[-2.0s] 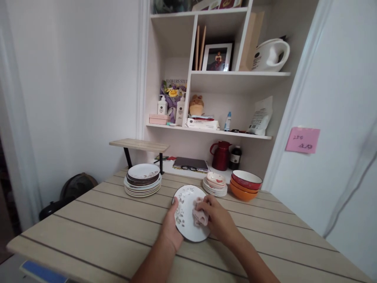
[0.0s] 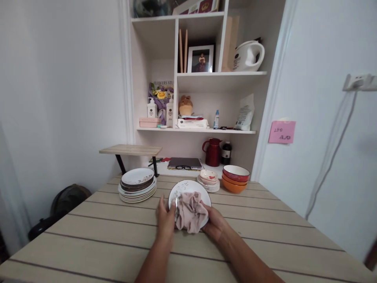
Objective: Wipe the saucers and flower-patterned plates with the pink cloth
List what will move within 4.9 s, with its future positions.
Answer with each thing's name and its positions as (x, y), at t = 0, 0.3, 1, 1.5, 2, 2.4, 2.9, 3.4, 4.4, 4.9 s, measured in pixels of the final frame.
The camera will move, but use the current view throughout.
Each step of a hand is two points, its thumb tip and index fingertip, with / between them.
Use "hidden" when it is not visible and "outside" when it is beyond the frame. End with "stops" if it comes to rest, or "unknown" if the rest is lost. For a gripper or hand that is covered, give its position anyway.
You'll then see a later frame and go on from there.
white flower-patterned plate: (190, 204) (196, 203) (190, 208) (193, 207) (190, 212) (190, 213) (188, 212) (189, 213) (190, 210) (188, 215)
pink cloth: hidden (198, 208) (189, 214) (189, 210) (190, 225) (188, 227) (182, 230) (178, 230) (188, 214) (193, 220)

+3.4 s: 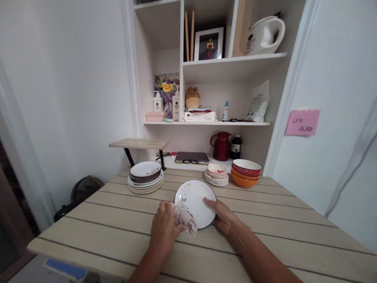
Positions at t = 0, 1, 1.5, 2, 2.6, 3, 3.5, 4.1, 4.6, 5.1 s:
white flower-patterned plate: (196, 204) (197, 201) (194, 206) (191, 203) (194, 205) (193, 206) (201, 200) (203, 199) (202, 200) (197, 206)
pink cloth: (185, 219) (195, 205) (200, 211) (197, 209) (193, 194) (207, 201) (194, 198) (197, 198) (202, 200) (187, 193)
left hand: (181, 227)/(177, 213) (192, 218)/(198, 203) (193, 216)/(200, 214) (190, 216)/(203, 203) (189, 198)/(195, 188) (203, 205)/(210, 196) (190, 202)/(196, 193) (196, 209)/(202, 194) (198, 211)/(209, 199) (187, 200)/(191, 189)
right hand: (202, 199)/(199, 198) (208, 191)/(200, 195) (204, 192)/(197, 197) (202, 192)/(194, 199) (211, 193)/(195, 197) (211, 192)/(197, 194) (217, 192)/(201, 193) (221, 192)/(205, 192) (220, 191)/(204, 193) (214, 193)/(199, 196)

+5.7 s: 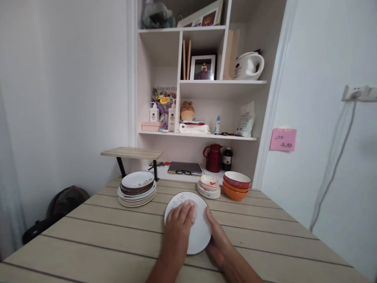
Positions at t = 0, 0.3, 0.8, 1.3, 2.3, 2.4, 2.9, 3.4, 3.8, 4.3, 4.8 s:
white flower-patterned plate: (188, 222) (193, 216) (188, 223) (196, 212) (198, 211) (195, 214) (183, 230) (193, 214) (196, 213) (192, 219) (190, 221)
pink cloth: (191, 211) (181, 207) (198, 214) (188, 211) (190, 218) (180, 212) (177, 208) (202, 223) (188, 211) (199, 221) (184, 209)
left hand: (188, 218)/(194, 207) (179, 215)/(184, 204) (195, 221)/(202, 210) (184, 219)/(191, 207) (186, 224)/(195, 217) (178, 219)/(185, 209) (178, 216)/(183, 205) (200, 235)/(212, 227) (186, 220)/(195, 213) (199, 230)/(207, 224) (183, 218)/(190, 208)
right hand: (207, 206)/(190, 209) (211, 204)/(195, 206) (206, 206)/(189, 210) (215, 203)/(198, 205) (216, 202)/(201, 205) (213, 203)/(198, 206) (200, 211)/(185, 217) (211, 203)/(193, 209) (215, 203)/(198, 206) (210, 205)/(193, 209) (208, 206)/(193, 208)

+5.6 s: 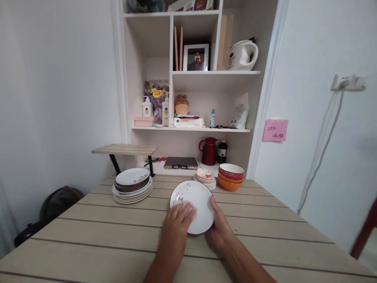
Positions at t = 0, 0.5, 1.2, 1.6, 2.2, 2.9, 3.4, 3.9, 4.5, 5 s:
white flower-patterned plate: (193, 207) (188, 211) (187, 213) (189, 210) (181, 221) (198, 201) (193, 205) (183, 215) (182, 217) (191, 207)
pink cloth: (190, 211) (183, 205) (183, 206) (191, 210) (177, 202) (192, 211) (197, 218) (195, 212) (173, 200) (190, 212)
left hand: (189, 219)/(196, 210) (182, 214)/(188, 203) (179, 214)/(189, 203) (190, 219)/(196, 212) (176, 210)/(181, 200) (190, 220)/(195, 211) (196, 227)/(202, 219) (193, 219)/(201, 210) (173, 208)/(177, 194) (189, 224)/(196, 212)
right hand: (210, 196)/(195, 198) (205, 198)/(190, 200) (204, 198)/(190, 201) (206, 197)/(190, 201) (198, 201)/(184, 205) (215, 194)/(202, 194) (211, 195)/(195, 196) (200, 200)/(184, 204) (198, 201)/(184, 205) (208, 196)/(192, 198)

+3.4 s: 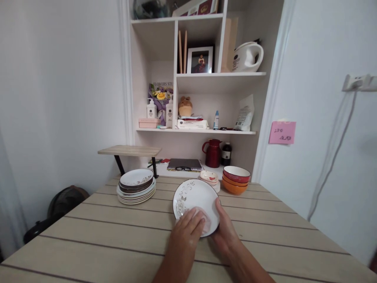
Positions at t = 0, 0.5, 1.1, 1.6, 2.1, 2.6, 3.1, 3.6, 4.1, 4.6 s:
white flower-patterned plate: (197, 208) (187, 218) (185, 219) (194, 210) (190, 215) (194, 212) (193, 214) (189, 218) stops
pink cloth: (201, 221) (199, 215) (177, 202) (194, 215) (187, 214) (196, 216) (195, 220) (179, 212) (184, 211) (184, 210)
left hand: (200, 231)/(206, 222) (197, 222)/(205, 213) (177, 210)/(180, 196) (193, 227)/(200, 215) (182, 222)/(188, 205) (188, 226)/(199, 217) (191, 229)/(199, 221) (179, 219)/(181, 209) (185, 220)/(188, 211) (184, 220)/(187, 209)
right hand: (215, 198)/(199, 199) (205, 203)/(188, 206) (203, 204)/(188, 207) (212, 200)/(196, 200) (208, 201)/(193, 204) (211, 201)/(196, 203) (209, 201)/(194, 205) (206, 203)/(190, 206) stops

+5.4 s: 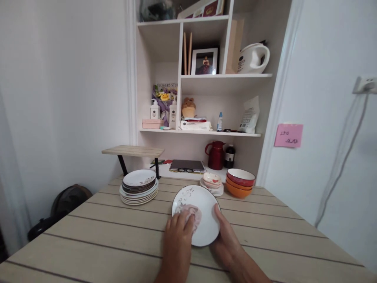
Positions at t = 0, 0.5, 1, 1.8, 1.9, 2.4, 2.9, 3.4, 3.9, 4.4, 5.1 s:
white flower-patterned plate: (197, 215) (196, 216) (189, 223) (190, 222) (189, 225) (195, 214) (185, 226) (199, 209) (201, 209) (188, 224) (191, 218)
pink cloth: (192, 216) (190, 214) (195, 216) (197, 222) (199, 221) (178, 208) (191, 208) (207, 221) (196, 215) (187, 204) (190, 208)
left hand: (188, 225)/(193, 215) (188, 224)/(192, 213) (194, 225)/(198, 214) (197, 227)/(201, 220) (199, 227)/(203, 220) (179, 216)/(181, 208) (192, 216)/(197, 206) (206, 229)/(211, 226) (193, 224)/(199, 218) (186, 212)/(191, 203) (192, 216)/(195, 208)
right hand: (214, 204)/(197, 206) (213, 205)/(196, 207) (206, 207)/(190, 211) (208, 207)/(191, 212) (207, 207)/(189, 212) (214, 203)/(197, 206) (206, 207)/(188, 210) (222, 199)/(198, 202) (222, 201)/(203, 201) (208, 205)/(190, 208) (213, 203)/(194, 205)

